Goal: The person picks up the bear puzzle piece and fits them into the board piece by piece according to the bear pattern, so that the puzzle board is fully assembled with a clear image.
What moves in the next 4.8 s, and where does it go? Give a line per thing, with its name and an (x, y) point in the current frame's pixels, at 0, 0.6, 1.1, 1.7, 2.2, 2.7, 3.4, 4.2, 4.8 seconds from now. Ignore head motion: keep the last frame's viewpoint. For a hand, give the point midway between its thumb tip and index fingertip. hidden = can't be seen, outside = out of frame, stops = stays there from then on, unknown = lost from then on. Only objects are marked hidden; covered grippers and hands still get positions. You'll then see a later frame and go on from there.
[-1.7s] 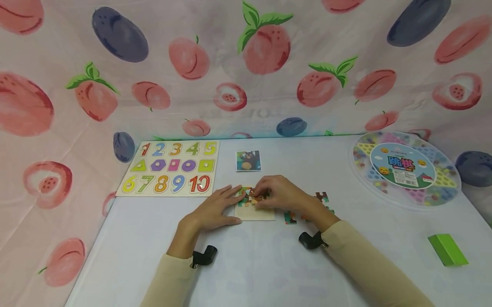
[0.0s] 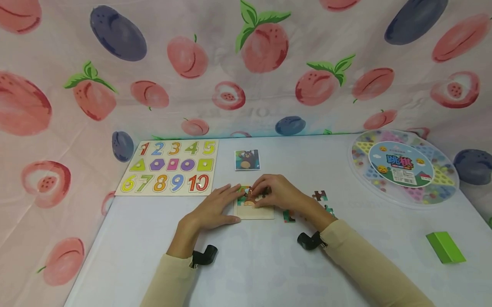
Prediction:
right hand: (254, 201) (255, 199) (255, 198) (256, 198) (255, 198) (259, 191) (261, 188) (315, 180) (321, 195)

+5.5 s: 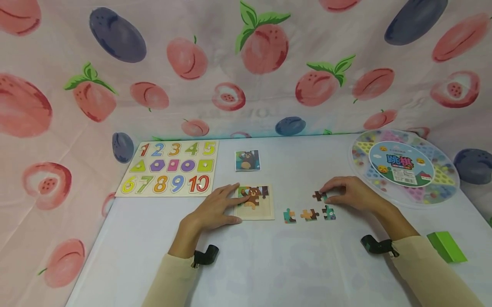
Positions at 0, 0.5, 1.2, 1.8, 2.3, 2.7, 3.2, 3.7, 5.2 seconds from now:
brown and green edge puzzle piece: (320, 196) (304, 182) (275, 187) (265, 198) stops
right hand: (322, 196) (308, 186) (280, 189) (265, 201) (265, 204) (266, 204) (266, 203) (266, 203) (290, 220)

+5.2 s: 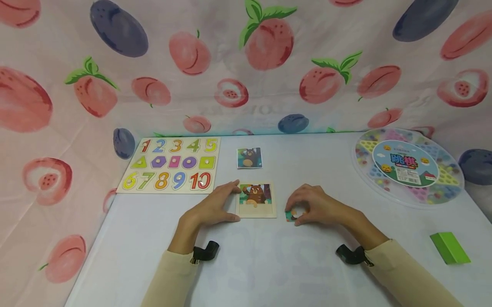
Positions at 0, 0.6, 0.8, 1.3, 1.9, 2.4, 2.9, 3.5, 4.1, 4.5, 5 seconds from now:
teal and tan corner puzzle piece: (291, 215) (287, 210) (281, 206) (264, 202) (246, 204) stops
right hand: (292, 219) (287, 213) (281, 208) (265, 203) (249, 207) (245, 211) (245, 211) (246, 209) (253, 205) (284, 201) (311, 216)

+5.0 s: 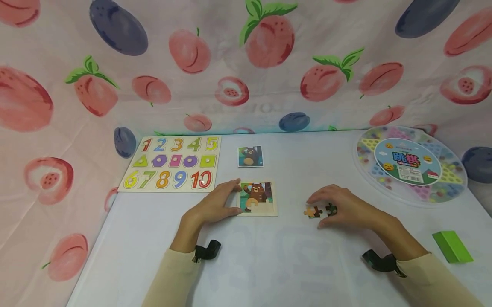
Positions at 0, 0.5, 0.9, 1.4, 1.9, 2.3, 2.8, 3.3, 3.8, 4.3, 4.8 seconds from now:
tan and brown bear belly puzzle piece: (313, 211) (313, 211) (312, 211) (303, 207) (285, 200) (266, 202) (257, 204) stops
right hand: (313, 215) (311, 214) (311, 213) (302, 211) (283, 203) (266, 205) (255, 210) (255, 211) (255, 211) (258, 206) (295, 199)

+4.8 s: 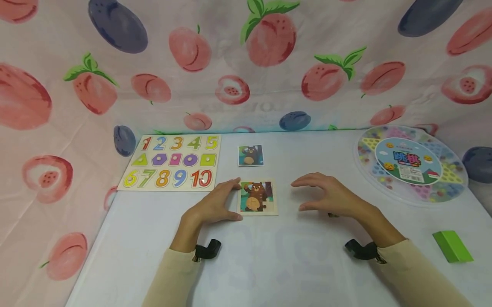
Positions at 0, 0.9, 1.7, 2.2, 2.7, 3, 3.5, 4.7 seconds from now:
green and purple corner puzzle piece: (333, 214) (333, 214) (334, 212) (333, 211) (319, 203) (304, 201) (280, 203) (268, 207)
right hand: (296, 198) (336, 212) (332, 213) (332, 212) (318, 203) (303, 202) (280, 204) (268, 210)

